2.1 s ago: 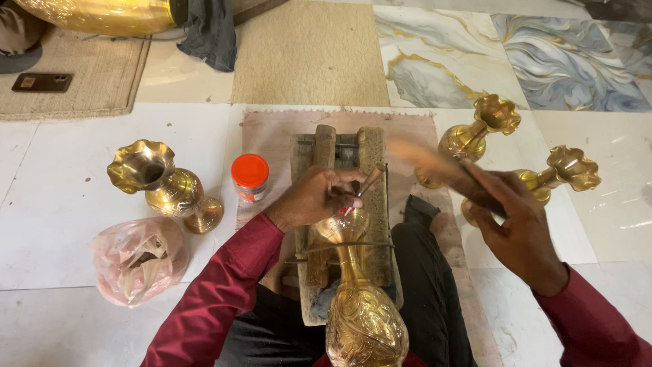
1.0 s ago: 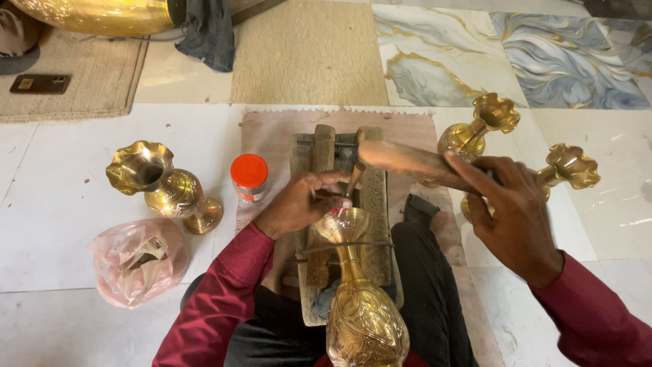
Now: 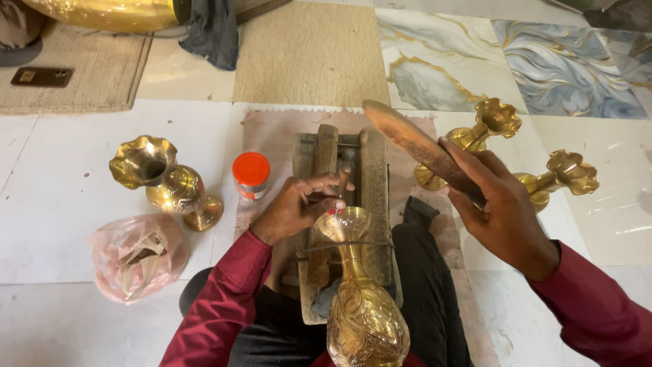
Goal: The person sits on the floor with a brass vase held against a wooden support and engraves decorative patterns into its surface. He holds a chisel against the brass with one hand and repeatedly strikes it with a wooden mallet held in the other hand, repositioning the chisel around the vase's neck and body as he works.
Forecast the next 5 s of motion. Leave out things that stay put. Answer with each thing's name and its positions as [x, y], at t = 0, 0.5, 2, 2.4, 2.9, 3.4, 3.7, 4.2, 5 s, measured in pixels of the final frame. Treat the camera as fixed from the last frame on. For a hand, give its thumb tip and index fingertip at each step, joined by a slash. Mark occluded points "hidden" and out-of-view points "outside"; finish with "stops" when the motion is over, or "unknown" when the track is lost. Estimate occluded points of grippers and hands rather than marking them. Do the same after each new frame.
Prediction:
wooden mallet stick: [428, 153] [413, 166] [370, 144] [375, 152] [354, 142] [363, 163] [367, 156] [339, 167] [423, 247]
small metal chisel: [341, 188] [335, 191] [319, 194] [314, 201] [310, 200] [310, 207] [308, 209] [302, 208] [284, 297]
left hand: [336, 205]/[347, 178] [334, 207]/[340, 201] [323, 212]/[321, 206] [320, 213]/[319, 207] [321, 211]/[316, 210] [317, 214]/[313, 212] [317, 216]/[313, 216] [316, 218]/[312, 214] [302, 291]/[283, 281]
right hand: [449, 192]/[446, 138] [459, 188]/[422, 154] [419, 184]/[393, 132] [425, 175]/[386, 138] [402, 178]/[373, 128] [407, 176]/[357, 150] [397, 169]/[350, 149] [385, 174]/[340, 153] [409, 285]/[404, 276]

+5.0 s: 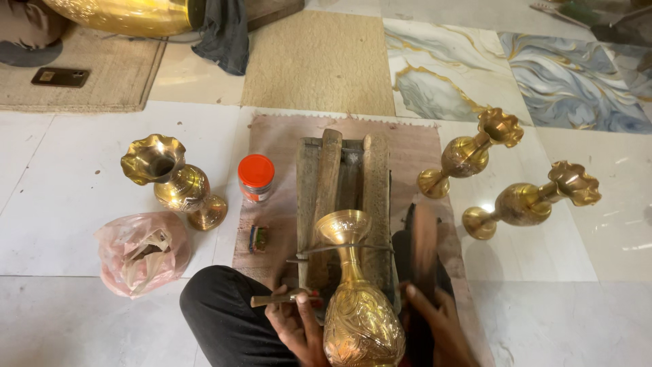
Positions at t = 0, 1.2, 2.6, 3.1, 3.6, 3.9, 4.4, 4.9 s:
wooden mallet stick: [424, 255] [370, 280] [423, 225] [418, 198] [437, 203] [469, 224] [446, 254] [457, 249]
small metal chisel: [283, 299] [281, 262] [354, 205] [345, 212] [367, 207] [379, 209] [384, 223] [386, 224]
left hand: [301, 294]/[283, 283] [304, 267]/[290, 252] [353, 221]/[356, 193] [352, 221]/[350, 195] [364, 222]/[374, 194] [369, 226]/[388, 200] [364, 230]/[393, 216] [365, 228]/[394, 216]
right hand: [409, 292]/[404, 284] [392, 331]/[366, 315] [445, 257]/[439, 220] [456, 227]/[436, 182] [461, 239]/[464, 198] [461, 267]/[470, 228] [447, 290]/[466, 257] [443, 282]/[463, 250]

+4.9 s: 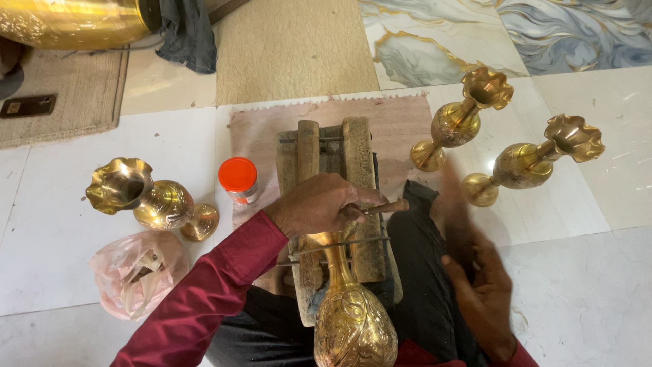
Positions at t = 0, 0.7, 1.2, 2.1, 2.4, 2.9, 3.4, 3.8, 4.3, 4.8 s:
wooden mallet stick: [456, 224] [452, 178] [432, 177] [406, 202] [417, 202] [378, 172] [415, 168] [455, 174] [479, 197] [451, 208]
small metal chisel: [379, 209] [354, 197] [348, 204] [323, 219] [310, 207] [310, 213] [324, 202] [340, 197] [357, 199] [362, 202]
left hand: [359, 216]/[387, 200] [352, 215]/[357, 188] [347, 218]/[348, 194] [329, 215]/[332, 210] [325, 214]/[318, 209] [326, 215]/[316, 206] [337, 213]/[330, 188] [338, 213]/[337, 185] [348, 214]/[360, 185] [348, 217]/[364, 190]
right hand: [446, 260]/[463, 224] [462, 212]/[461, 172] [451, 210]/[449, 167] [450, 229]/[430, 197] [438, 219]/[409, 190] [435, 189]/[384, 160] [451, 190]/[415, 153] [468, 206]/[481, 165] [464, 232]/[476, 196] [454, 241]/[463, 204]

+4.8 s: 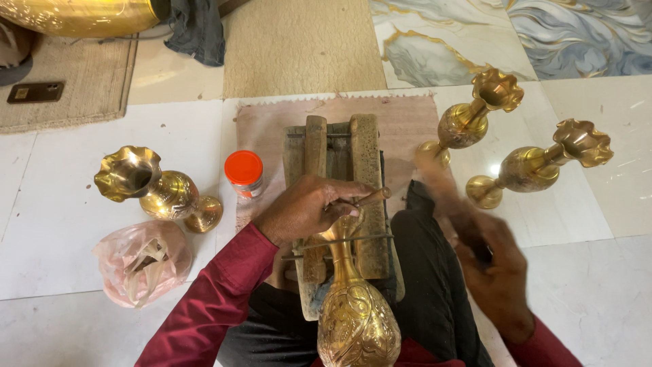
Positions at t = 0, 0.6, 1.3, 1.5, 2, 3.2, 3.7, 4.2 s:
wooden mallet stick: [455, 209] [432, 182] [415, 194] [424, 193] [431, 190] [418, 170] [438, 197] [419, 209]
small metal chisel: [367, 200] [346, 197] [324, 202] [318, 203] [304, 206] [322, 203] [349, 198] [351, 196]
left hand: [353, 214]/[370, 188] [346, 211]/[346, 183] [332, 223]/[334, 210] [330, 225]/[330, 211] [322, 213]/[311, 203] [334, 211]/[328, 185] [347, 212]/[355, 185] [344, 215]/[356, 189]
right hand: [457, 241]/[468, 205] [464, 201]/[442, 171] [451, 208]/[414, 184] [446, 212]/[407, 188] [447, 217]/[412, 178] [452, 193]/[415, 155] [465, 224]/[467, 189] [451, 236]/[433, 204]

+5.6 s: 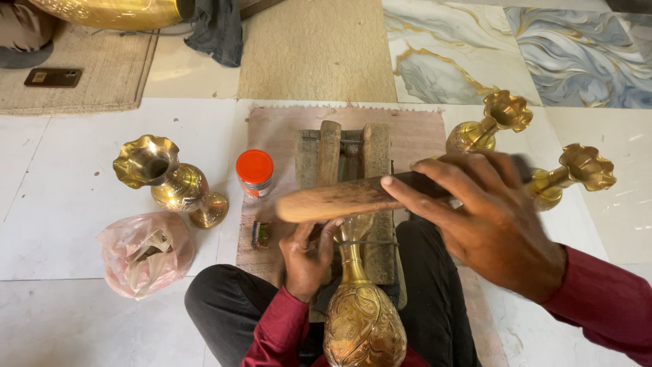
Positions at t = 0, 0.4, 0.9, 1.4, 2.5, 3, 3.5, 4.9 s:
wooden mallet stick: [397, 191] [407, 200] [428, 194] [395, 170] [397, 172] [420, 192] [419, 198] [362, 192]
small metal chisel: hidden hidden [302, 223] [300, 219] [312, 218] [335, 204] [341, 206] hidden
left hand: [334, 225]/[333, 212] [330, 238]/[318, 225] [319, 220]/[311, 217] [321, 220]/[305, 209] [334, 217]/[330, 209] [340, 217]/[341, 200] [336, 222]/[344, 201] [326, 223]/[318, 215]
right hand: [430, 205]/[391, 184] [418, 222]/[378, 206] [442, 219]/[400, 182] [412, 192]/[368, 162] [424, 185]/[378, 164] [450, 218]/[441, 182] [450, 227]/[440, 189] [379, 218]/[337, 195]

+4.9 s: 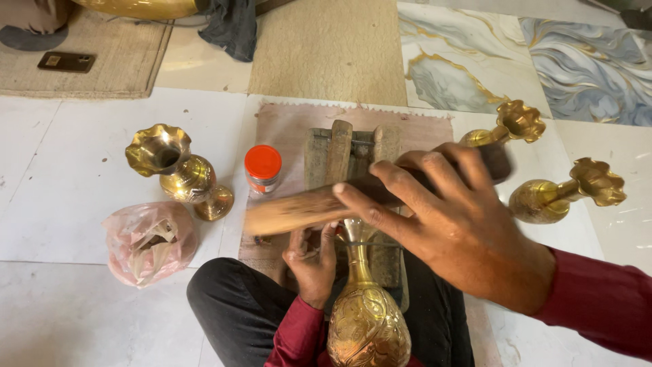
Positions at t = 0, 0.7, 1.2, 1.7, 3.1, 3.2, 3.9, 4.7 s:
wooden mallet stick: [372, 194] [387, 194] [410, 181] [341, 164] [398, 200] [422, 205] [411, 183] [335, 181]
left hand: [331, 223]/[323, 214] [322, 224]/[307, 213] [321, 220]/[303, 212] [321, 220]/[305, 212] [332, 224]/[335, 214] [331, 224]/[334, 216] [327, 224]/[330, 212] [324, 226]/[315, 217]
right hand: [387, 221]/[347, 195] [394, 214]/[364, 188] [422, 200]/[390, 175] [336, 203]/[307, 167] [439, 221]/[402, 192] [448, 225]/[411, 196] [425, 202]/[389, 182] [342, 224]/[307, 185]

